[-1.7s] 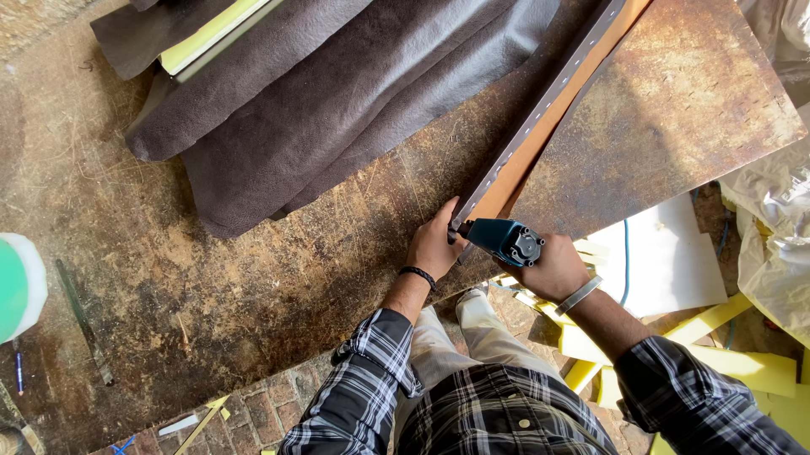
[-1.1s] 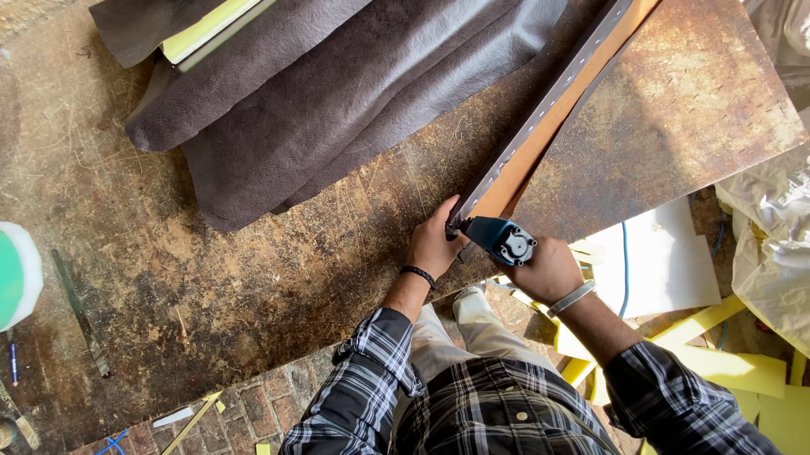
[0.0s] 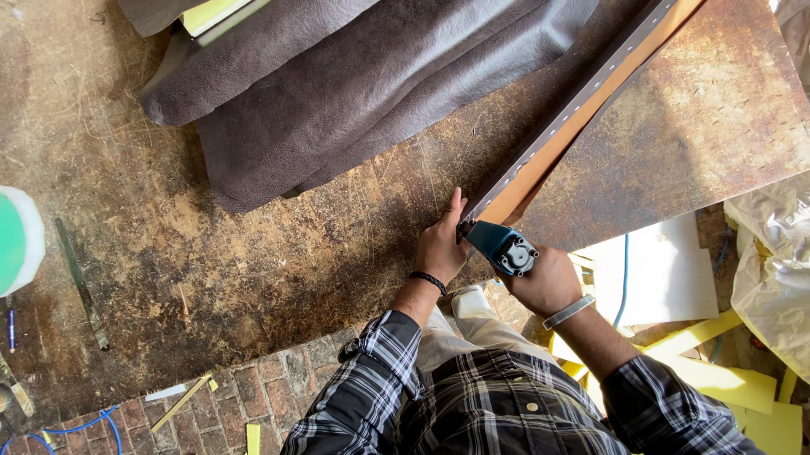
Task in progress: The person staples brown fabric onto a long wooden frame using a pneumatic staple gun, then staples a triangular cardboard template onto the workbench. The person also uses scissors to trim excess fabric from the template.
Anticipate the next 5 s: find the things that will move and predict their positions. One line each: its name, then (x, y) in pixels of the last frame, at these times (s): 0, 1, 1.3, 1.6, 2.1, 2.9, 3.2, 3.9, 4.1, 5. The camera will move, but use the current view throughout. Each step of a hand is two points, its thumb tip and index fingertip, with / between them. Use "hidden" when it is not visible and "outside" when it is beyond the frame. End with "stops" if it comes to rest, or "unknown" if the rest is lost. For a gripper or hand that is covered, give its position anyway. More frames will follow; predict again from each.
blue pneumatic staple gun: (501, 249) (502, 250) (519, 238) (560, 207) (617, 155) (601, 157) stops
long wooden panel wrapped in brown fabric: (595, 95) (590, 99) (596, 96) (596, 89) (582, 89) (482, 128) (424, 179) (370, 187) (369, 201) (383, 220)
left hand: (466, 235)/(451, 185) (465, 236)/(456, 187) (469, 240)/(457, 188) (456, 235)/(440, 185) (397, 247)/(396, 221) (227, 282)/(198, 252) (201, 247)/(151, 240) (310, 263)/(301, 222) (304, 263)/(308, 233) (397, 223)/(408, 168)
right hand: (498, 266)/(515, 263) (498, 271)/(517, 273) (509, 255)/(529, 264) (546, 227)/(570, 223) (627, 145)/(637, 107) (526, 130)/(531, 119) (436, 206)/(428, 178) (366, 177)/(353, 172) (381, 209)/(368, 211) (549, 124)/(525, 126)

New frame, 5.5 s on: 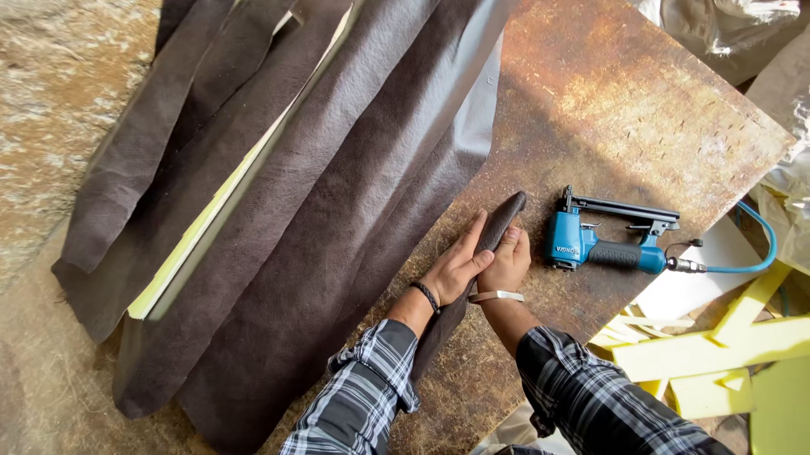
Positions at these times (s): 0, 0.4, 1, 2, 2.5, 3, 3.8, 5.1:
blue pneumatic staple gun: (607, 239) (607, 239) (566, 239) (555, 273) (463, 380) outside outside outside
long wooden panel wrapped in brown fabric: (424, 354) (438, 352) (429, 321) (434, 332) (342, 422) stops
left hand: (492, 255)/(481, 213) (496, 251)/(480, 214) (478, 256)/(476, 211) (471, 258)/(457, 219) (445, 414)/(390, 366) outside outside outside
right hand: (517, 230)/(501, 232) (508, 229)/(498, 235) (570, 270)/(577, 229) (546, 289)/(547, 279) (453, 381)/(433, 364) outside outside outside

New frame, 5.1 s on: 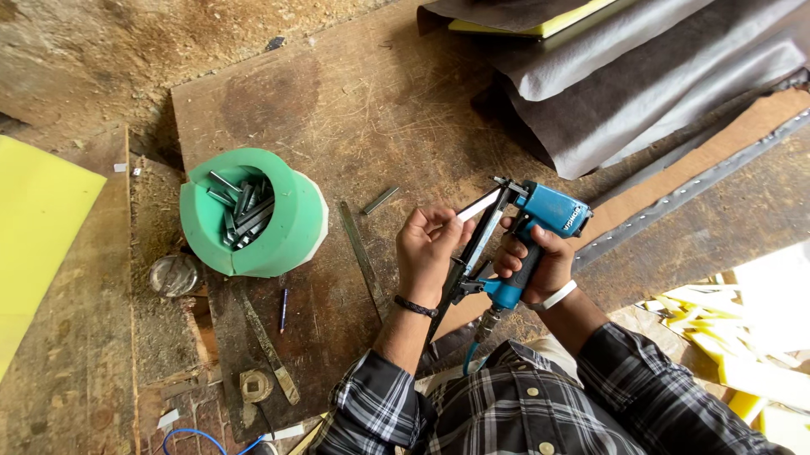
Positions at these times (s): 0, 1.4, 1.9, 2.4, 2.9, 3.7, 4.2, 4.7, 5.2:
blue pneumatic staple gun: (521, 240) (598, 229) outside outside outside outside outside outside outside
long wooden panel wrapped in brown fabric: (620, 212) (620, 212) (620, 212) (620, 212) (620, 195) (645, 210) (664, 210) (722, 141) (660, 184)
left hand: (458, 217)/(454, 215) (513, 237)/(521, 243) (774, 270)/(744, 232) (773, 184)/(741, 208) (745, 147)/(725, 155) (715, 194)/(705, 142) (794, 125)/(757, 110) (764, 130)/(771, 93) (736, 133)/(753, 93)
right hand: (540, 230)/(507, 226) (622, 219)/(588, 211) outside/(775, 232) (809, 185)/(773, 182) outside/(799, 148) (785, 133)/(754, 146) (791, 130)/(768, 131) (784, 118)/(764, 125) (796, 192)/(809, 162)

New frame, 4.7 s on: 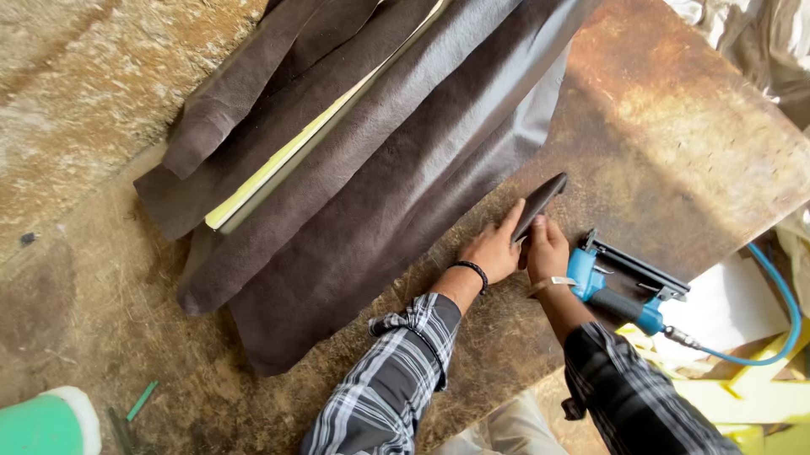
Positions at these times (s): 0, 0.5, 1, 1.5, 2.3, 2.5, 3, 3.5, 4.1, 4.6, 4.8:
blue pneumatic staple gun: (620, 287) (598, 289) (573, 232) (552, 251) (586, 274) (586, 274) (586, 274) (586, 274) (563, 289) (548, 302) (542, 305)
long wooden panel wrapped in brown fabric: (509, 240) (456, 301) (450, 304) (455, 307) (465, 315) (419, 359) (474, 330) (454, 346) (430, 352) stops
left hand: (515, 252)/(516, 204) (499, 249)/(505, 203) (498, 250)/(503, 204) (497, 251)/(505, 204) (526, 254)/(505, 217) (476, 284)/(475, 255) (523, 289)/(508, 241) (500, 292)/(500, 248) (479, 301)/(479, 258) (473, 306)/(479, 260) (473, 307)/(478, 260)
right hand: (540, 226)/(534, 228) (576, 304)/(589, 262) (562, 241)/(586, 249) (542, 264)/(567, 274) (503, 284)/(484, 291) (510, 274)/(495, 276) (496, 292)/(488, 285) (525, 263)/(527, 263) (559, 302)/(579, 284) (540, 306)/(552, 302) (538, 306)/(549, 294)

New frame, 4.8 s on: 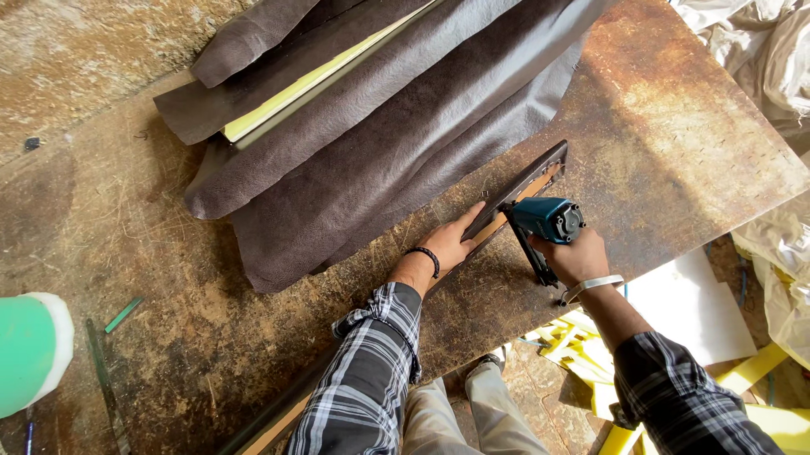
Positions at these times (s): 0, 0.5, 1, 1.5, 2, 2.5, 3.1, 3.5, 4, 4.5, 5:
blue pneumatic staple gun: (543, 226) (510, 241) (584, 225) (597, 213) (597, 213) (597, 213) (597, 213) (587, 202) (570, 202) (540, 228) (615, 211)
long wooden panel wrapped in brown fabric: (424, 291) (419, 296) (497, 204) (469, 258) (480, 256) (494, 236) (505, 223) (506, 223) (467, 279) (461, 284) (534, 197)
left hand: (471, 245)/(481, 199) (470, 243)/(478, 200) (507, 214)/(497, 172) (476, 246)/(469, 221) (480, 246)/(473, 223) (511, 222)/(495, 186) (507, 221)/(507, 180) (507, 221)/(507, 177) (497, 233)/(501, 186) (487, 245)/(497, 181) (552, 190)/(540, 143)
right hand: (535, 241)/(546, 234) (508, 260)/(529, 266) (561, 239)/(577, 214) (515, 216)/(508, 222) (532, 202)/(514, 206) (530, 202)/(516, 207) (564, 245)/(591, 218) (571, 231)/(592, 226) (561, 219)/(583, 227) (537, 249)/(564, 257) (559, 226)/(566, 217)

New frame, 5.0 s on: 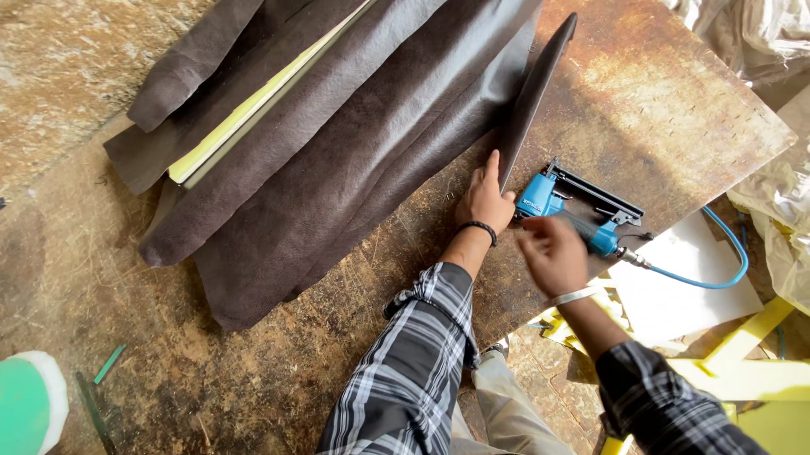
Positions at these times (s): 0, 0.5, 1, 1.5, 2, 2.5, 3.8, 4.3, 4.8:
blue pneumatic staple gun: (576, 211) (576, 211) (576, 211) (576, 211) (584, 199) (540, 221) (607, 212) stops
long wooden panel wrapped in brown fabric: (496, 202) (482, 242) (480, 240) (485, 257) (478, 270) (473, 285) (520, 209) (510, 235) (515, 212)
left hand: (513, 194)/(495, 146) (479, 276)/(463, 240) (465, 270)/(458, 238) (493, 251)/(479, 212) (487, 260)/(476, 211) (480, 262)/(470, 214) (534, 215)/(516, 175) (482, 304)/(473, 274) (556, 217)/(529, 170)
right hand: (520, 232)/(528, 221) (493, 239)/(486, 250) (510, 234)/(496, 238) (512, 226)/(501, 232) (563, 229)/(581, 180) (534, 241)/(550, 233) (554, 248)/(552, 245) (531, 244)/(520, 255) (516, 243)/(512, 235)

